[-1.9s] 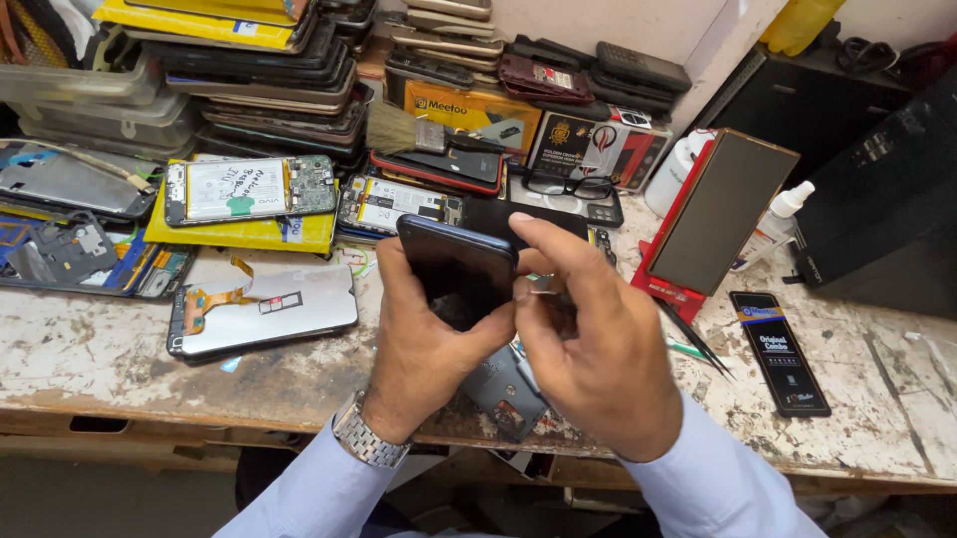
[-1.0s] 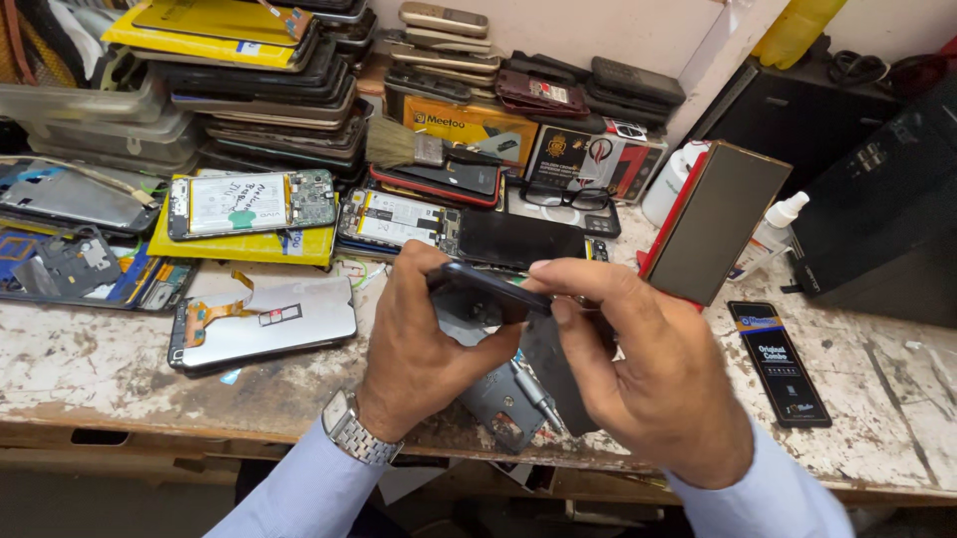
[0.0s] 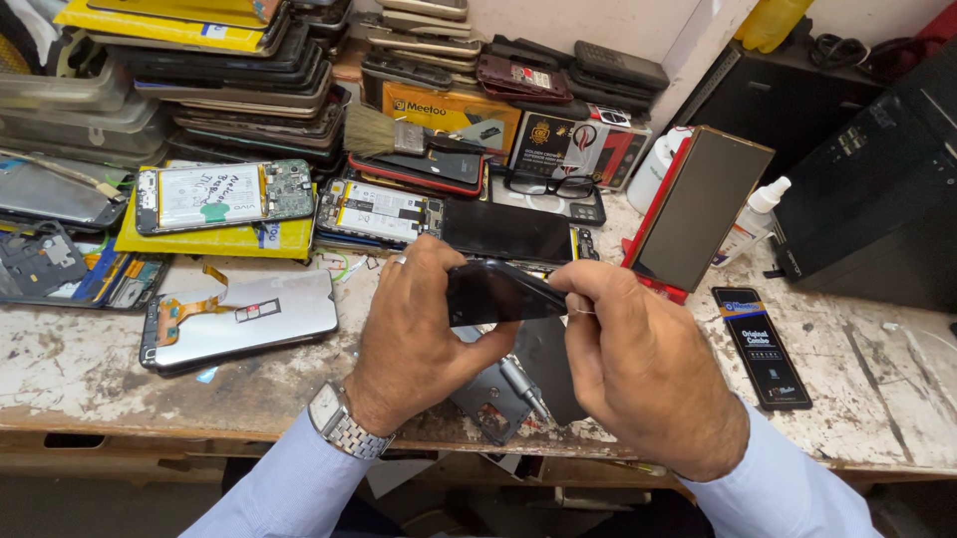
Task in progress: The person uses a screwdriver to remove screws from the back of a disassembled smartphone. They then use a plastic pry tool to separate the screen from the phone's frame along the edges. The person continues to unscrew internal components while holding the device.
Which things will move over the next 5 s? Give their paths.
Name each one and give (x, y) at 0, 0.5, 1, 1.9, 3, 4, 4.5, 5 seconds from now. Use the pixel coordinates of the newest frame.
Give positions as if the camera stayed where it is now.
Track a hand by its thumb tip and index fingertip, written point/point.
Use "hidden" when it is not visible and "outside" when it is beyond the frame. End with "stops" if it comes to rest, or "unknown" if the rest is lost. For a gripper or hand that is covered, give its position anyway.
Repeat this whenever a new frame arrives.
dark blue smartphone with exposed battery: (501, 293) (510, 299) (516, 293) (511, 289) (458, 283) (429, 273) stops
thin flat gray pry tool: (579, 306) (598, 293) (586, 300) hidden (564, 362) hidden hidden (499, 294)
left hand: (509, 325)/(466, 257) (511, 331)/(478, 270) (510, 328)/(480, 263) (519, 314)/(440, 179) (468, 296)/(415, 232) (466, 308)/(357, 219) (497, 319)/(367, 210) (500, 322)/(368, 210)
right hand: (572, 312)/(570, 265) (582, 309)/(570, 255) (583, 314)/(567, 261) (617, 303)/(605, 275) (549, 356)/(578, 338) (533, 333)/(546, 299) (491, 312)/(481, 249) (495, 303)/(478, 231)

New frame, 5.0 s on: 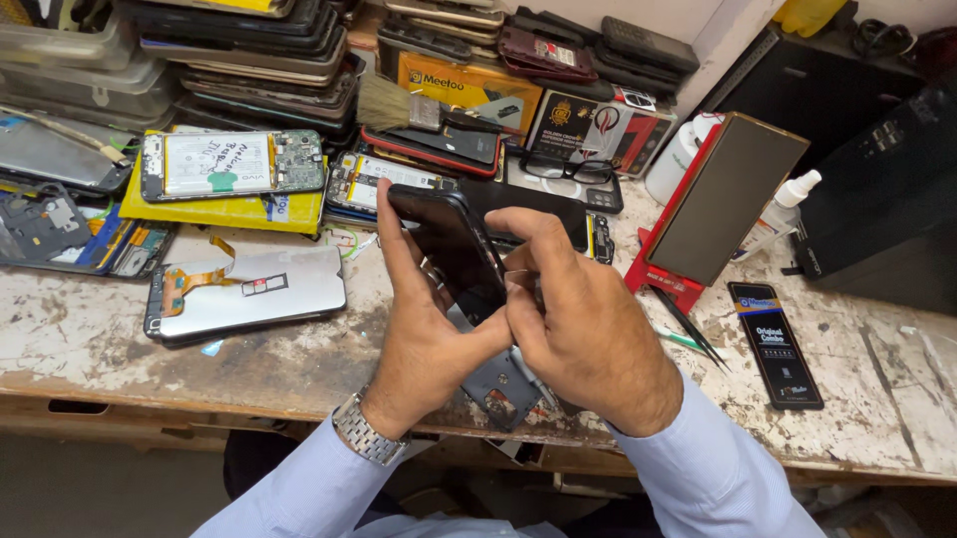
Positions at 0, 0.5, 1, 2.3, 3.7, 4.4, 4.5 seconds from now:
dark blue smartphone with exposed battery: (452, 254) (444, 249) (462, 260) (424, 310) (377, 322) (424, 371) (430, 371)
silver precision screwdriver: (528, 372) (528, 372) (528, 372) (528, 372) (528, 372) (573, 335) (598, 318)
thin flat gray pry tool: (520, 279) (526, 290) (533, 303) hidden hidden (658, 324) (658, 324)
left hand: (518, 309)/(384, 184) (506, 311)/(386, 184) (514, 315)/(405, 192) (486, 338)/(366, 227) (311, 314)/(426, 255) (384, 331)/(477, 304) (389, 331)/(483, 310)
right hand: (515, 288)/(502, 211) (515, 264)/(505, 218) (518, 288)/(517, 237) (686, 263)/(688, 260) (599, 290)/(604, 279) (581, 337)/(563, 318) (591, 332)/(583, 300)

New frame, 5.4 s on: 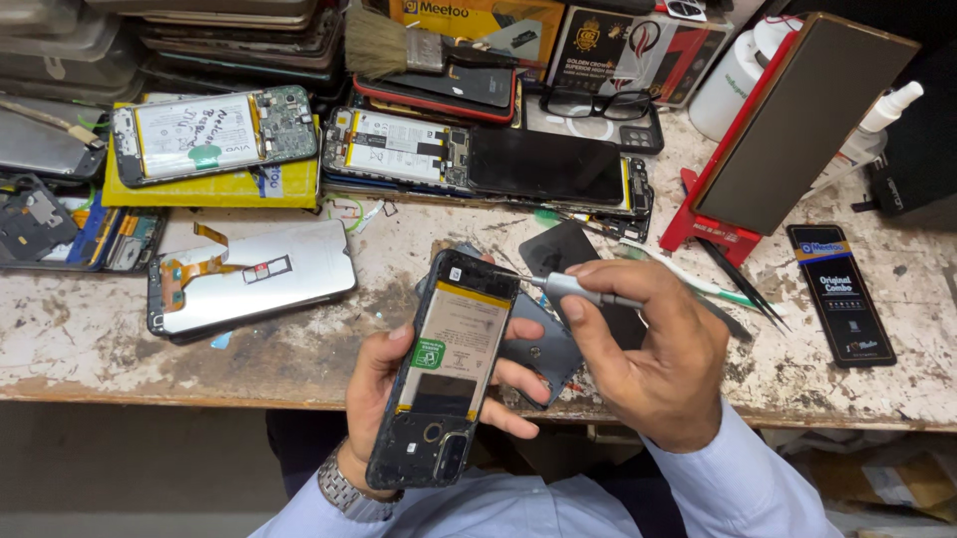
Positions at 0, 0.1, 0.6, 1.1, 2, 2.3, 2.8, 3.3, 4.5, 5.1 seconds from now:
silver precision screwdriver: (576, 288) (575, 291) (573, 292) (553, 291) (549, 292) (552, 294) (567, 281) (550, 297) (565, 292) (551, 298)
left hand: (405, 319)/(508, 299) (405, 320)/(510, 300) (418, 330)/(518, 305) (420, 324)/(518, 309) (420, 324)/(516, 307) (422, 325)/(522, 311) (409, 328)/(515, 311) (409, 325)/(508, 297) (407, 329)/(503, 284) (421, 335)/(512, 302)
right hand: (573, 299)/(590, 278) (569, 298)/(588, 279) (567, 305)/(587, 281) (559, 310)/(559, 273) (562, 313)/(555, 271) (566, 311)/(557, 277) (579, 273)/(558, 266) (553, 309)/(561, 289) (578, 302)/(579, 281) (552, 322)/(556, 280)

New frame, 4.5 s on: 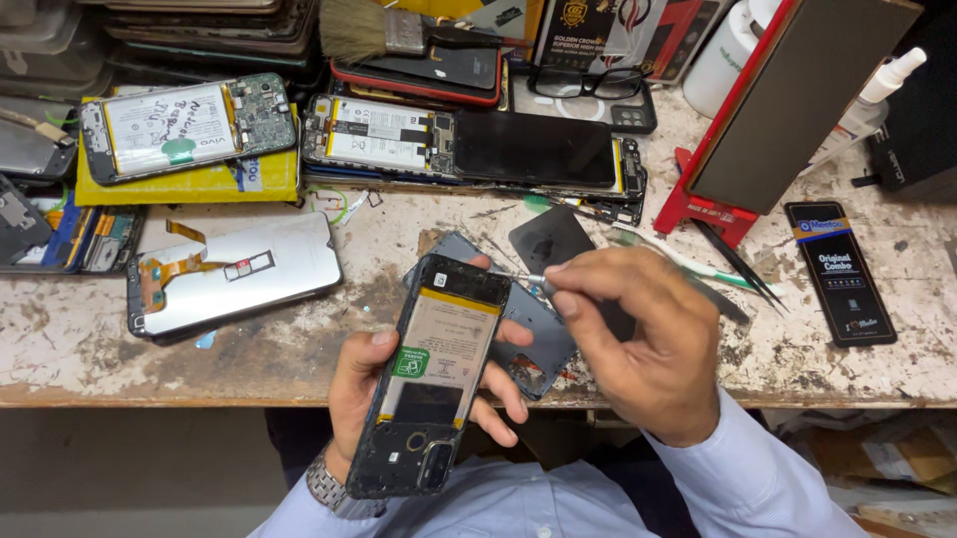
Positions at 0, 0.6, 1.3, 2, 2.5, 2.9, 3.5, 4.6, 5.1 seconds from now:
silver precision screwdriver: (550, 282) (535, 290) (530, 290) (535, 287) (529, 288) (531, 281) (514, 285) (522, 284) (526, 287)
left hand: (387, 325)/(488, 275) (402, 331)/(498, 293) (399, 328)/(495, 286) (396, 330)/(496, 288) (392, 327)/(491, 286) (389, 327)/(487, 281) (401, 330)/(494, 292) stops
right hand: (563, 293)/(564, 272) (537, 315)/(539, 272) (546, 302)/(535, 260) (543, 312)/(539, 253) (533, 317)/(534, 285) (543, 294)/(543, 275) (516, 297)/(523, 263) (517, 307)/(521, 243) (513, 309)/(523, 250)

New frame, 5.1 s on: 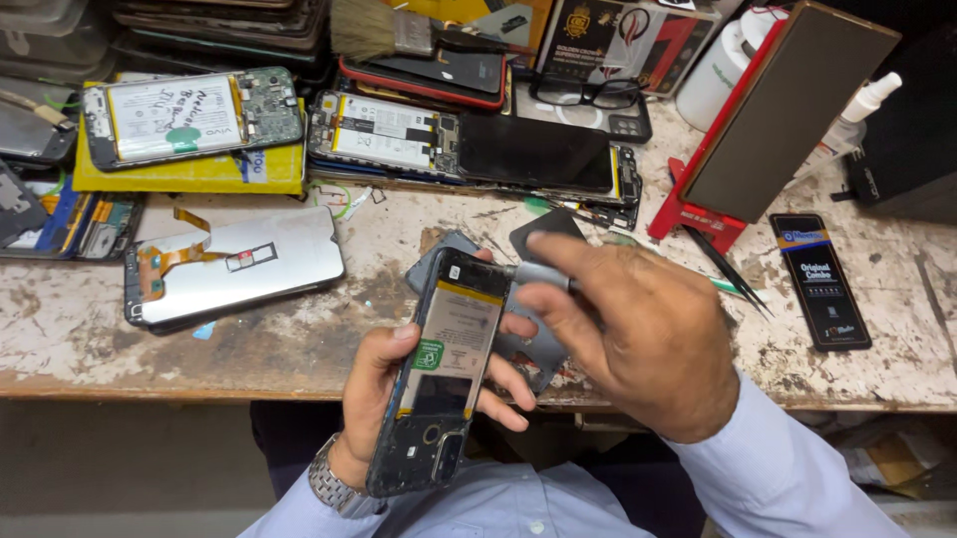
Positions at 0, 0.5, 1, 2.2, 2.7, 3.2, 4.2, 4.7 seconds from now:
dark blue smartphone with exposed battery: (441, 369) (438, 370) (434, 367) (457, 380) (460, 379) (465, 383) (451, 368) (447, 367)
silver precision screwdriver: (543, 276) (540, 277) (599, 261) hidden hidden hidden (651, 284) (626, 295)
left hand: (410, 322)/(500, 285) (403, 319)/(506, 295) (396, 311)/(503, 292) (425, 323)/(533, 327) (441, 328)/(537, 320) (456, 341)/(534, 310) (400, 277)/(486, 248) (408, 284)/(512, 268)
right hand: (529, 298)/(543, 240) (553, 309)/(532, 287) (604, 279)/(621, 247) (536, 310)/(544, 278) (533, 313)/(541, 287) (542, 326)/(557, 308) (662, 301)/(675, 273) (631, 313)/(624, 279)

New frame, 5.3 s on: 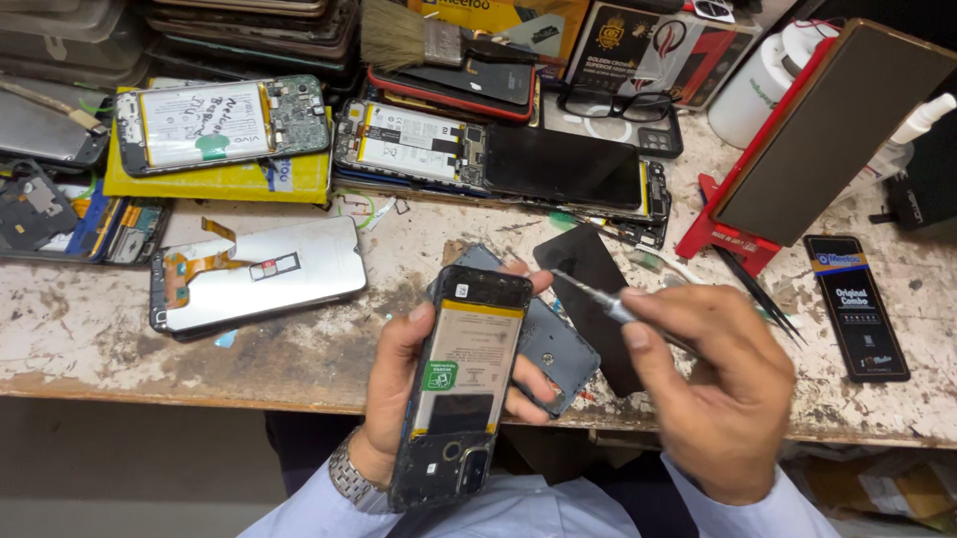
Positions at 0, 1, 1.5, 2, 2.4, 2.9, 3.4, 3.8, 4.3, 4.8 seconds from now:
silver precision screwdriver: (615, 308) (556, 327) (550, 338) (548, 341) (549, 347) (551, 348) (581, 293) (568, 303) (571, 303) (551, 290)
left hand: (420, 298)/(521, 266) (430, 302)/(527, 269) (422, 302)/(522, 262) (427, 311)/(522, 266) (430, 313)/(522, 267) (425, 313)/(521, 265) (420, 302)/(517, 256) (420, 302)/(515, 256) (434, 311)/(519, 262) (437, 301)/(522, 263)
right hand: (638, 328)/(642, 292) (515, 313)/(503, 298) (512, 320)/(511, 297) (506, 320)/(505, 303) (508, 322)/(507, 305) (509, 322)/(508, 306) (582, 303)/(578, 273) (583, 320)/(592, 294) (579, 316)/(585, 286) (548, 299)/(553, 264)

